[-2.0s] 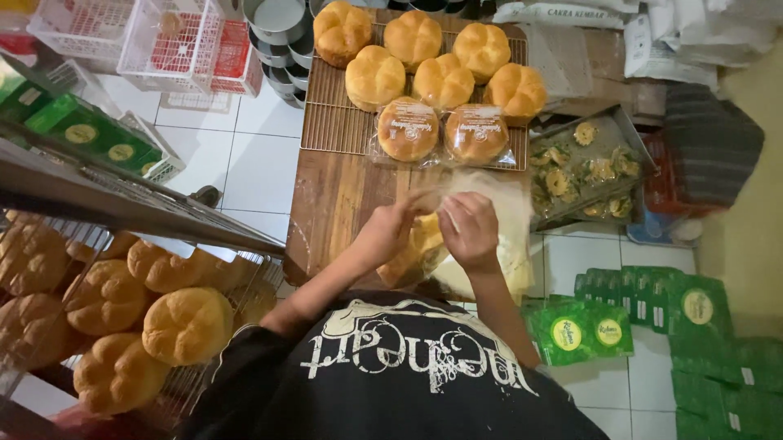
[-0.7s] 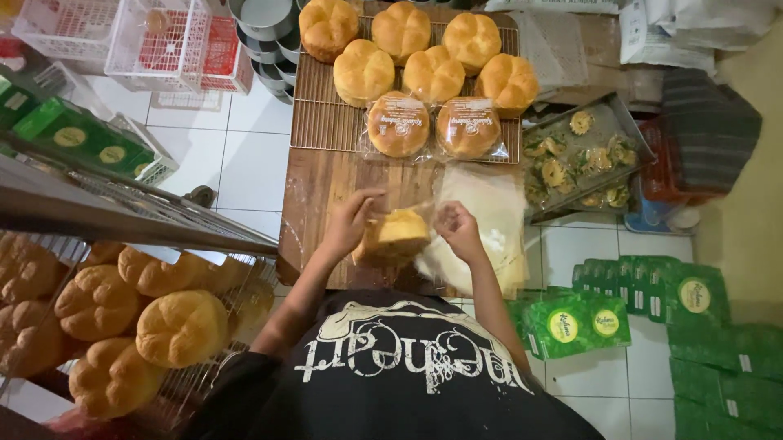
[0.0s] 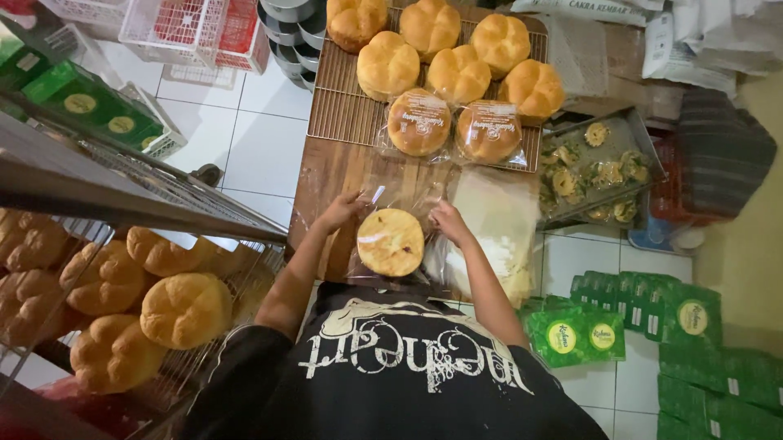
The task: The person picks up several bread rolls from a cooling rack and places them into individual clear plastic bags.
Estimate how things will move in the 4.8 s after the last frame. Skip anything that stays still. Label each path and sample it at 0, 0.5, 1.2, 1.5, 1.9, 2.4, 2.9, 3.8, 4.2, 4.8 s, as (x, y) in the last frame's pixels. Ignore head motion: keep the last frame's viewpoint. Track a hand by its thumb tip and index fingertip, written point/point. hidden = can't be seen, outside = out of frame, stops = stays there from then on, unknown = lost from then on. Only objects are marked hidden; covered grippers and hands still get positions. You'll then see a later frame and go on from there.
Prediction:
bread roll in clear plastic bag: (390, 242) (390, 240) (382, 229) (357, 107) (353, 98) stops
clear printed plastic bag: hidden hidden hidden hidden hidden hidden (481, 230) (483, 232) (498, 226) (480, 228)
left hand: (364, 202)/(372, 195) (355, 204)/(359, 210) (354, 193)/(358, 177) (310, 98)/(317, 95) (320, 126)/(320, 130) (335, 128)/(326, 111) (436, 233)/(441, 215) (456, 227)/(457, 222) (468, 240)/(474, 237) (451, 207)/(460, 176)
right hand: (432, 211)/(424, 200) (437, 221)/(432, 225) (419, 209)/(419, 200) (405, 126)/(396, 121) (383, 139)/(376, 135) (396, 148)/(400, 143) (608, 283)/(584, 255) (527, 242)/(530, 235) (537, 233)/(557, 195) (511, 194)/(497, 212)

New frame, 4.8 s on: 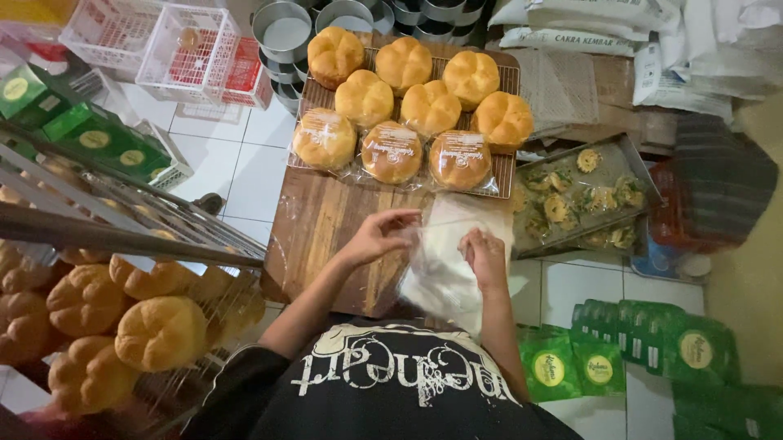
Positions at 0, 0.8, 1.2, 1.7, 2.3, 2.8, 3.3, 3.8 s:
clear printed plastic bag: (443, 263) (400, 249) (381, 244) (406, 256) (435, 259) (444, 277) (446, 270) (431, 270)
left hand: (411, 243)/(420, 212) (363, 223)/(351, 207) (347, 220)/(354, 203) (378, 224)/(384, 212) (452, 286)/(463, 247) (449, 259)/(456, 242) (396, 234)/(405, 229) (365, 273)/(373, 244)
right hand: (474, 228)/(462, 246) (455, 228)/(446, 241) (449, 241)/(443, 234) (477, 267)/(477, 277) (474, 254)/(470, 255) (450, 275)/(459, 251) (476, 260)/(471, 255) (526, 119)/(517, 124)

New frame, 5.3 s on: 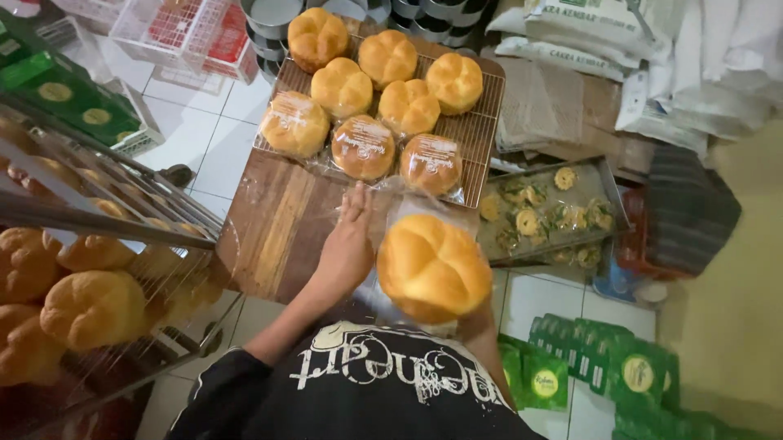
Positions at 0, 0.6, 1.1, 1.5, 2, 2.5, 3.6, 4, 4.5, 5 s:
golden bread roll: (433, 268) (449, 229) (415, 214) (406, 233) (396, 234) (406, 217) (364, 205) (348, 264) (333, 254) (347, 254)
clear printed plastic bag: (385, 232) (350, 167) (310, 160) (333, 153) (325, 160) (333, 179) (364, 205) (350, 264) (334, 254) (351, 252)
left hand: (368, 241)/(369, 195) (384, 246)/(399, 218) (367, 245)/(375, 209) (346, 243)/(345, 208) (343, 234)/(357, 183) (356, 225)/(366, 174) (369, 261)/(402, 241) (336, 243)/(357, 226) (312, 218)/(326, 190) (334, 227)/(339, 234)
right hand: (492, 243)/(467, 225) (483, 276)/(468, 245) (386, 257)/(476, 240) (377, 244)/(444, 240) (373, 253)/(429, 261) (380, 244)/(451, 225) (362, 248)/(357, 222) (372, 294)/(369, 271) (364, 281)/(365, 276) (392, 267)/(393, 265)

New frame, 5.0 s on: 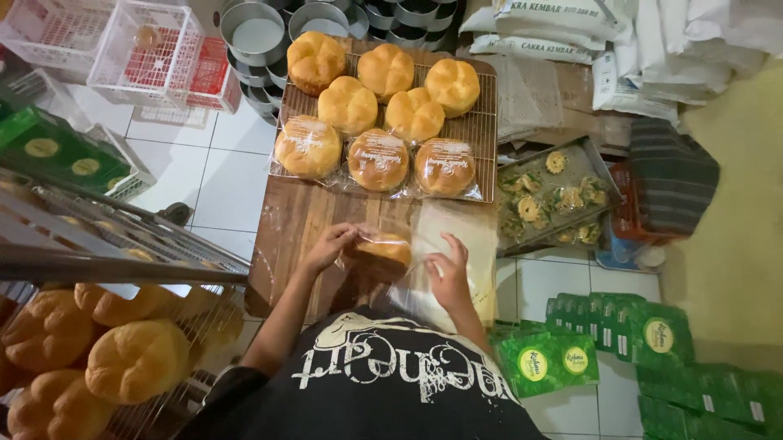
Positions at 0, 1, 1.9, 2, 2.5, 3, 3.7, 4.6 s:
golden bread roll: (378, 255) (437, 277) (441, 275) (441, 276) (407, 240) (403, 249) (393, 258) (382, 265)
clear printed plastic bag: (380, 253) (440, 263) (441, 267) (441, 269) (410, 235) (405, 244) (396, 252) (383, 263)
left hand: (358, 231)/(363, 237) (410, 222)/(423, 210) (444, 268)/(455, 221) (443, 270)/(455, 226) (397, 234)/(395, 192) (375, 221)/(389, 198) (363, 216)/(378, 197) (346, 235)/(350, 238)
right hand: (426, 262)/(427, 259) (510, 258)/(493, 251) (458, 226)/(464, 228) (506, 207)/(494, 212) (572, 222)/(579, 223) (460, 246)/(461, 228) (451, 240)/(446, 224) (425, 245)/(420, 249)

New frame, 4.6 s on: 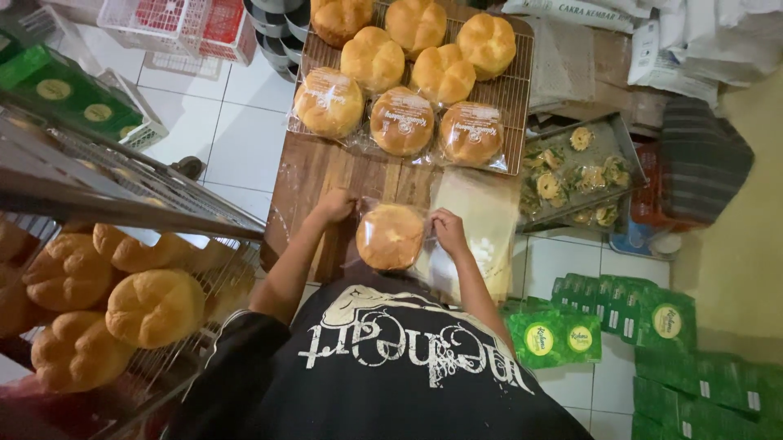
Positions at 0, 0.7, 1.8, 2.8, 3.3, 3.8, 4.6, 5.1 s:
golden bread roll: (390, 236) (383, 244) (507, 95) stops
clear printed plastic bag: (391, 235) (386, 238) (510, 95) stops
clear printed plastic bag: hidden hidden hidden (464, 245) (462, 242) (463, 229) (440, 226) (405, 151)
left hand: (354, 204)/(358, 207) (365, 209)/(364, 206) (364, 203)/(368, 202) (437, 232)/(451, 217) (456, 223)/(464, 198) (452, 218)/(452, 166) (441, 211)/(436, 202) (418, 180)/(413, 166)
right hand: (435, 219)/(429, 222) (423, 232)/(423, 223) (493, 110)/(484, 101) (514, 289)/(507, 292) (509, 233)/(527, 206) (527, 202)/(523, 203) (457, 219)/(463, 196) (465, 180)/(464, 181)

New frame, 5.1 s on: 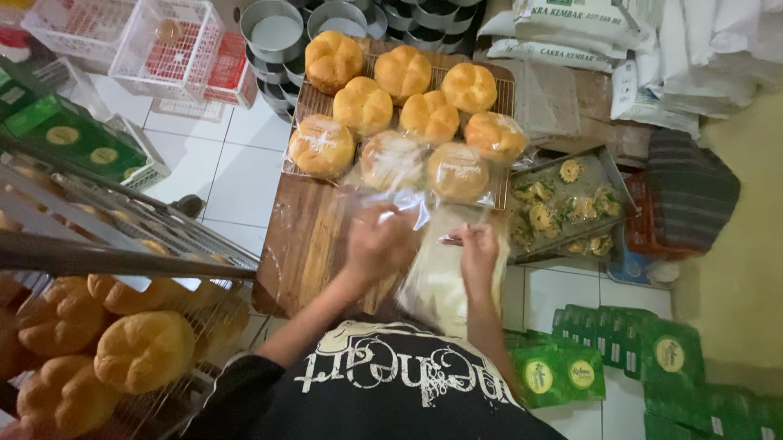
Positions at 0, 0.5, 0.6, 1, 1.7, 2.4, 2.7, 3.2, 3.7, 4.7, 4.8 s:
golden bread roll: (429, 117) (429, 117) (429, 117) (429, 117) (433, 120) (412, 111) (420, 109) (443, 204) (445, 184) (387, 207) (379, 211)
clear printed plastic bag: (398, 202) (387, 206) (383, 178) (358, 150) (335, 138) (326, 135) (327, 134) (349, 130) (383, 133) (348, 207) (349, 210)
left hand: (410, 232)/(405, 220) (356, 212)/(357, 195) (355, 213)/(352, 203) (328, 189)/(329, 181) (312, 175)/(318, 153) (312, 176)/(320, 156) (311, 176)/(317, 153) (353, 175)/(360, 142) (406, 212)/(414, 196) (381, 208)/(389, 184) (375, 212)/(384, 185)
right hand: (457, 227)/(456, 227) (417, 215)/(405, 218) (421, 185)/(414, 195) (422, 157)/(414, 165) (444, 106)/(448, 108) (435, 84)/(426, 96) (431, 93)/(427, 93) (484, 158)/(461, 146) (491, 202)/(469, 179) (421, 220)/(412, 211) (412, 231)/(408, 225)

